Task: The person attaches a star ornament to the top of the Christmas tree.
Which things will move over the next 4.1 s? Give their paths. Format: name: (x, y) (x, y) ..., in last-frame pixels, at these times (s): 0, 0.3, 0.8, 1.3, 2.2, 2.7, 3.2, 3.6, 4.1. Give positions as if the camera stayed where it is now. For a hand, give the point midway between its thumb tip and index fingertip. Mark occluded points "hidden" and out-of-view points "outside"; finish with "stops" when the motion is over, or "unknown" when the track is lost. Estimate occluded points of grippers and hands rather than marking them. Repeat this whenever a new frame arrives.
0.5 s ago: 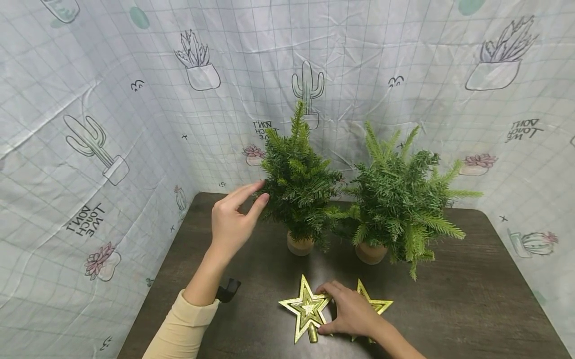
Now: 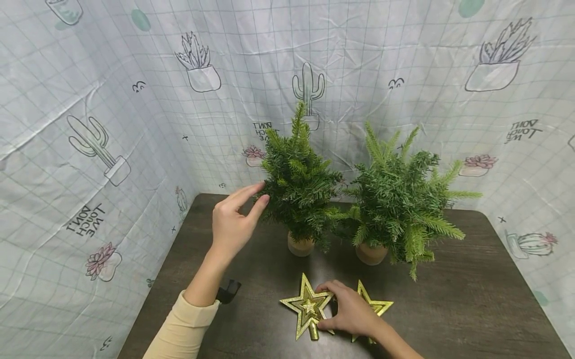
gold star tree topper: (308, 305) (308, 306) (308, 305) (303, 305) (301, 298) (299, 298) (298, 296) (297, 292) (297, 284)
right hand: (325, 307) (324, 305) (325, 299) (328, 295) (331, 290) (332, 289) (335, 287) (335, 283) (338, 274)

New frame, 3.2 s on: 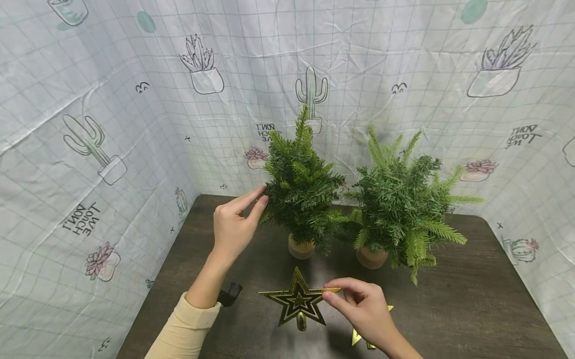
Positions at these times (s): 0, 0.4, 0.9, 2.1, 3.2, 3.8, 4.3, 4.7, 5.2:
gold star tree topper: (298, 299) (298, 295) (298, 286) (317, 250) (324, 207) (327, 182) (326, 162) (326, 144) (323, 127)
right hand: (335, 290) (336, 286) (340, 277) (364, 243) (373, 199) (375, 173) (373, 151) (371, 134) (367, 119)

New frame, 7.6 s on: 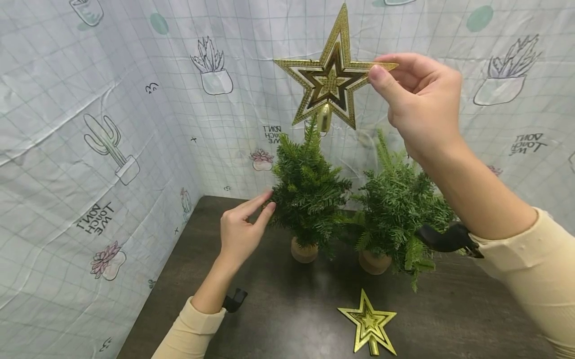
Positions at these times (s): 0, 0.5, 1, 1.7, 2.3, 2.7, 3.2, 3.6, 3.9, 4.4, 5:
left hand: (283, 198) (290, 206) (293, 210) (290, 209) (289, 202) (290, 201) (290, 202) (285, 205) (279, 213) (281, 234) (303, 262)
right hand: (381, 69) (381, 66) (381, 64) (380, 66) (380, 68) (380, 70) (386, 69) (402, 68) (425, 69) (449, 89) (452, 131)

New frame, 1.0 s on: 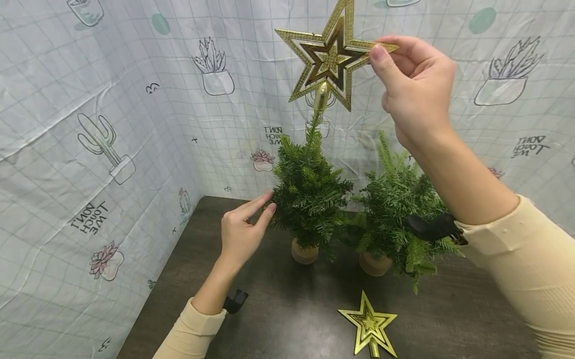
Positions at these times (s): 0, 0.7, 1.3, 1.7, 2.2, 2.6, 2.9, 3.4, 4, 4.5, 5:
gold star tree topper: (331, 56) (330, 61) (330, 64) (329, 68) (335, 64) stops
left hand: (283, 199) (281, 197) (280, 190) (281, 188) (281, 188) (276, 192) (269, 201) (270, 224) (290, 253) (321, 273) (352, 296)
right hand: (382, 49) (381, 51) (380, 53) (380, 55) (387, 54) (401, 55) (423, 58) (445, 80) (445, 125) (450, 153) (455, 169)

